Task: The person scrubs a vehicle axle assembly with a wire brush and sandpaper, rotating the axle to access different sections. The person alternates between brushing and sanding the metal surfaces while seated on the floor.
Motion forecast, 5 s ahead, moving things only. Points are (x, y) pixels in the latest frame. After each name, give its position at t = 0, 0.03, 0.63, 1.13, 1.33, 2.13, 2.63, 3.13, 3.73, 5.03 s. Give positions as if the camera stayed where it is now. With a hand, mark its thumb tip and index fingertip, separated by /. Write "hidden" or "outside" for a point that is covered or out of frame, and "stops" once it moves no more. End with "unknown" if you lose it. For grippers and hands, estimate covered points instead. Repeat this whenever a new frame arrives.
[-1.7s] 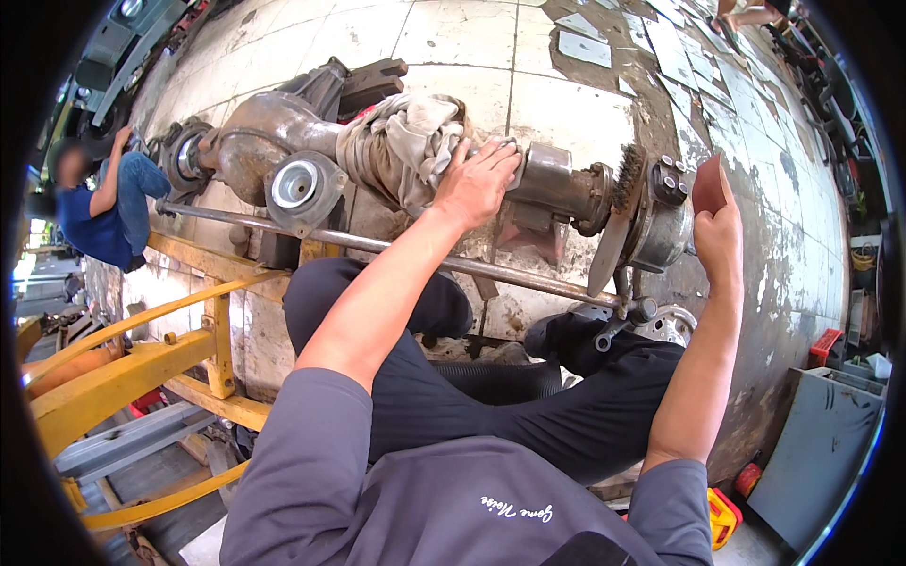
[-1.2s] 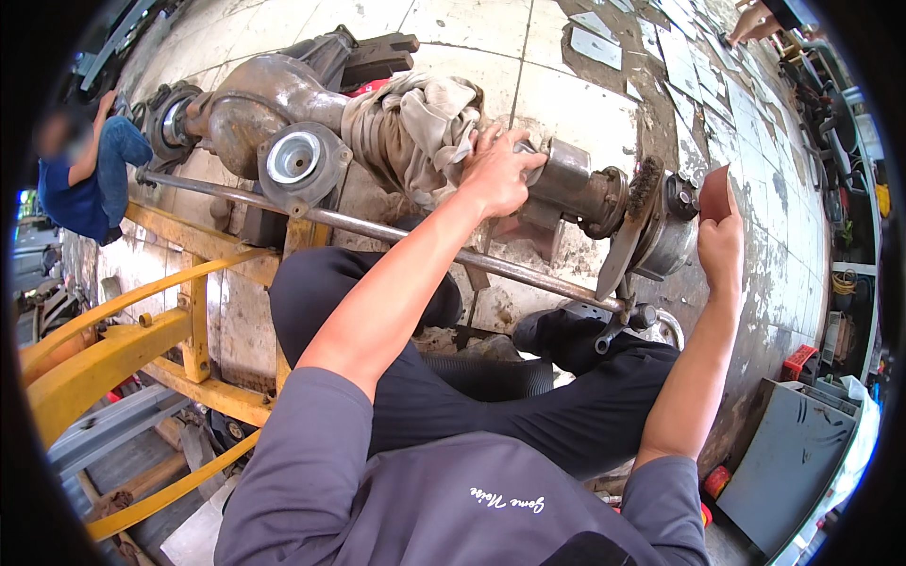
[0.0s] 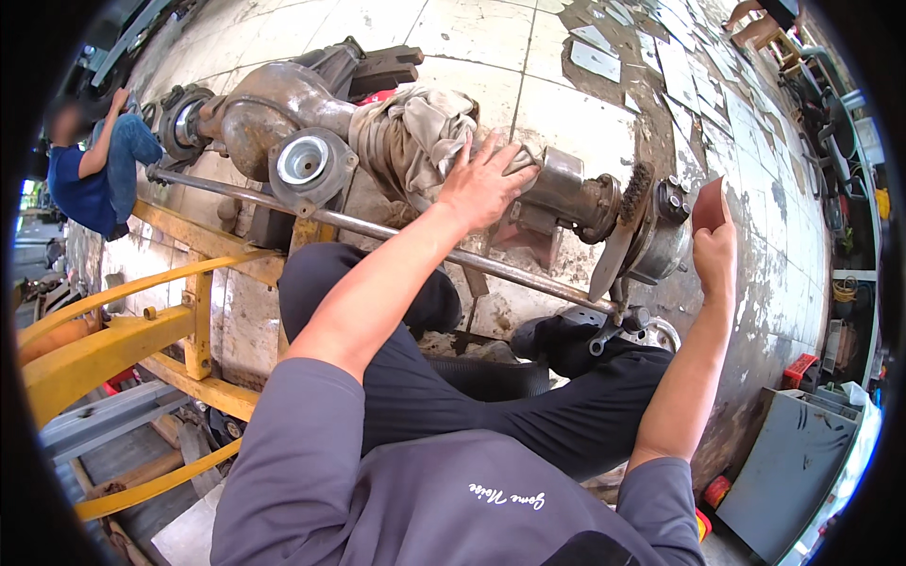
dirty beige cloth rag: (419, 141) (417, 140) (412, 133) (402, 129) (411, 130) (415, 130) (386, 116) (433, 133) (483, 125) (498, 135)
left hand: (514, 189)/(529, 165) (515, 191)/(532, 169) (512, 172)/(512, 141) (515, 142)/(504, 147) (513, 175)/(523, 152) (510, 188)/(509, 183) (452, 139)/(449, 129) (436, 155)/(439, 118) (575, 195)/(591, 172) (549, 210)/(580, 178)

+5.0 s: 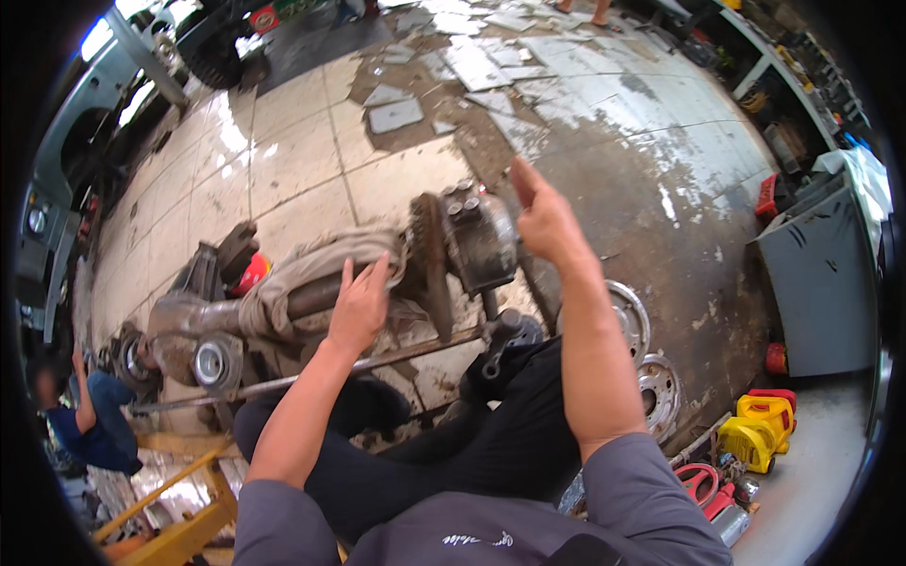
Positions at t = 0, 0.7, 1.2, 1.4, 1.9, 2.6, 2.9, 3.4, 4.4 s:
dirty beige cloth rag: (314, 267) (302, 284) (295, 287) (294, 286) (304, 276) (244, 249) (232, 303) (227, 310) (227, 310)
reddish-brown sandpaper piece: (521, 181) (537, 183) (516, 183) (517, 184) (526, 187) (515, 183) (503, 186) (508, 188) (467, 206)
left hand: (384, 295)/(384, 256) (393, 234)/(390, 213) (389, 241)/(395, 214) (389, 244)/(401, 220) (376, 278)/(389, 244) (147, 263)/(132, 253) (183, 353)/(165, 338) (213, 284)/(192, 261) (286, 296)/(273, 273)
right hand: (525, 212)/(519, 159) (547, 212)/(536, 158) (531, 212)/(514, 160) (533, 213)/(516, 159) (540, 216)/(523, 163) (532, 214)/(513, 160) (522, 215)/(500, 162) (519, 214)/(500, 163) (502, 220)/(468, 182)

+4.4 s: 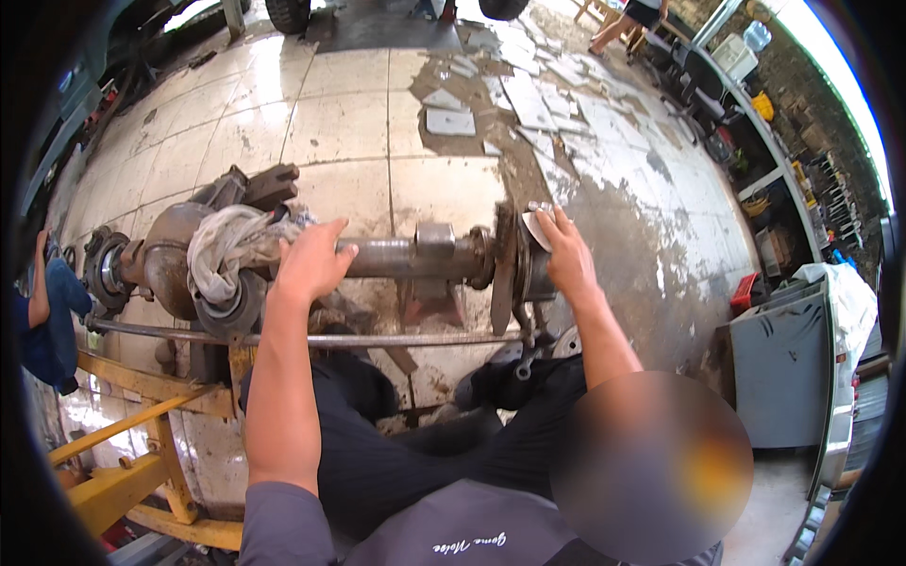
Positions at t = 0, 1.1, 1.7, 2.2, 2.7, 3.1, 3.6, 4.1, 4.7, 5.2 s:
reddish-brown sandpaper piece: (538, 226) (563, 223) (428, 244) (430, 239) (374, 265) (375, 239) (376, 242) (449, 261) (501, 230) (535, 211)
left hand: (350, 248)/(338, 221) (376, 265)/(366, 239) (339, 222)/(325, 199) (328, 220)/(316, 197) (336, 216)/(322, 193) (331, 218)/(317, 195) (327, 220)/(313, 196) (398, 246)/(395, 224) (401, 264)/(401, 245) (400, 260)/(398, 239)
right hand: (562, 247)/(547, 207) (582, 248)/(570, 203) (456, 263)/(431, 221) (452, 259)/(434, 219) (399, 280)/(378, 250) (387, 256)/(380, 226) (390, 266)/(379, 230) (457, 257)/(446, 237) (554, 239)/(546, 207) (549, 241)/(541, 218)

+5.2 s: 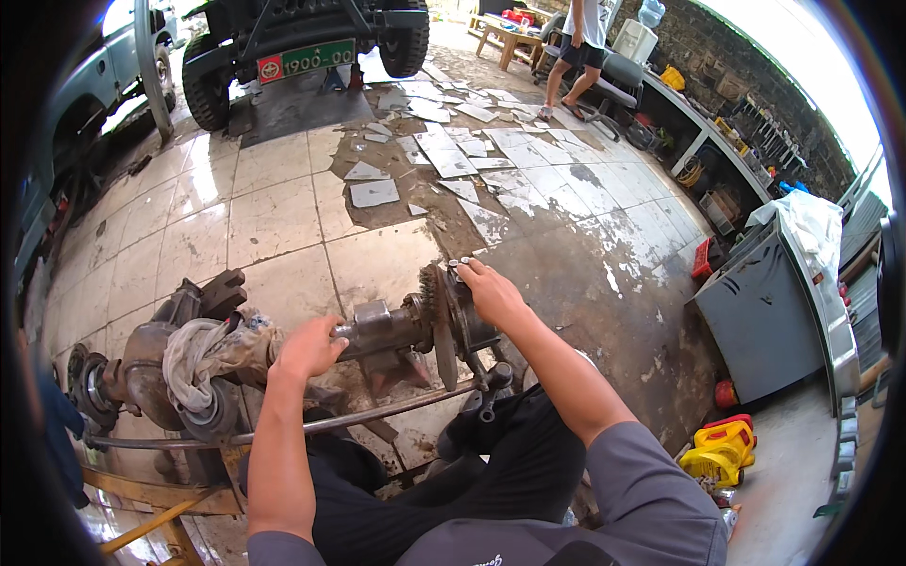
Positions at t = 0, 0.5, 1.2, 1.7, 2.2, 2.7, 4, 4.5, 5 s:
reddish-brown sandpaper piece: (457, 265) (490, 273) hidden hidden hidden hidden hidden (476, 279) (466, 268)
right hand: (477, 288)/(465, 270) (504, 284)/(490, 261) (491, 283)/(465, 260) (487, 284)/(462, 268) (495, 285)/(464, 266) (490, 282)/(465, 262) (498, 289)/(468, 265) (499, 290)/(467, 264) (488, 287)/(463, 269)

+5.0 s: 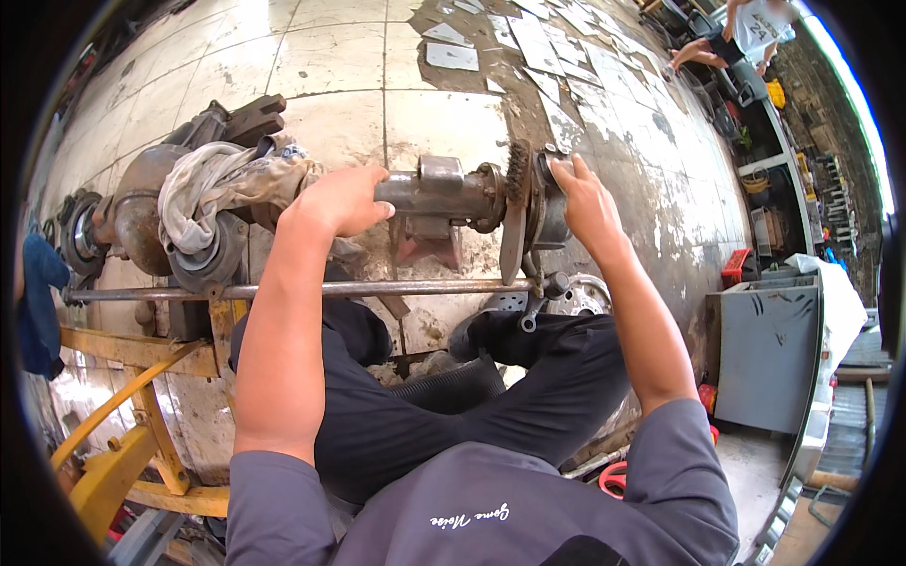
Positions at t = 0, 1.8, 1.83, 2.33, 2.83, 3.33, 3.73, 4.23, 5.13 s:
right hand: (574, 187)/(553, 158) (566, 184)/(568, 162) (563, 185)/(565, 162) (561, 177)/(560, 155) (571, 182)/(562, 151) (584, 187)/(572, 148) (583, 183)/(578, 154) (588, 186)/(579, 151) (584, 195)/(577, 160)

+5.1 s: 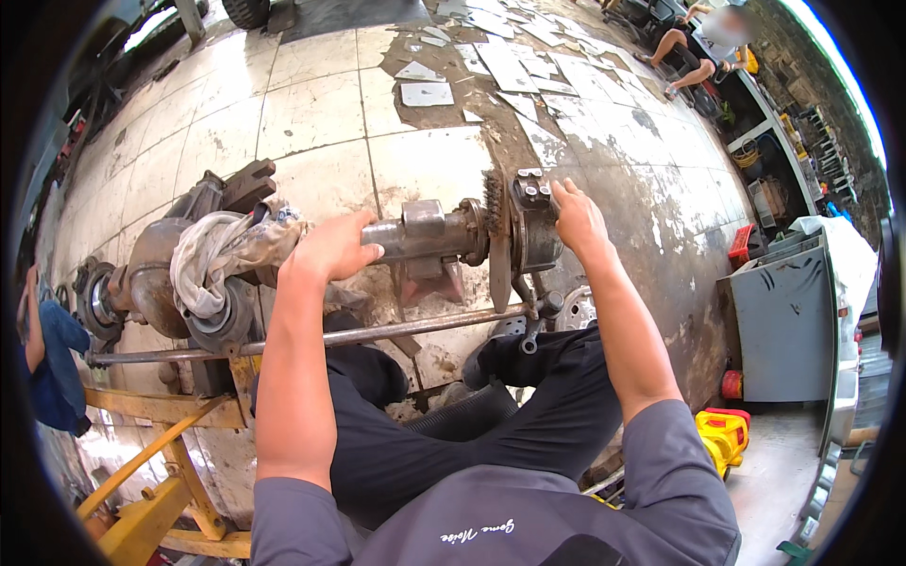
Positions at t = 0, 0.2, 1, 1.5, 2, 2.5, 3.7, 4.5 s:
reddish-brown sandpaper piece: hidden hidden (519, 185) (530, 181) (528, 196) (542, 179) stops
right hand: (565, 212)/(553, 180) (565, 215)/(551, 180) (542, 208)/(523, 179) (554, 212)/(539, 180) (561, 208)/(538, 179) (567, 208)/(546, 176) (551, 214)/(535, 181) (566, 206)/(541, 168)

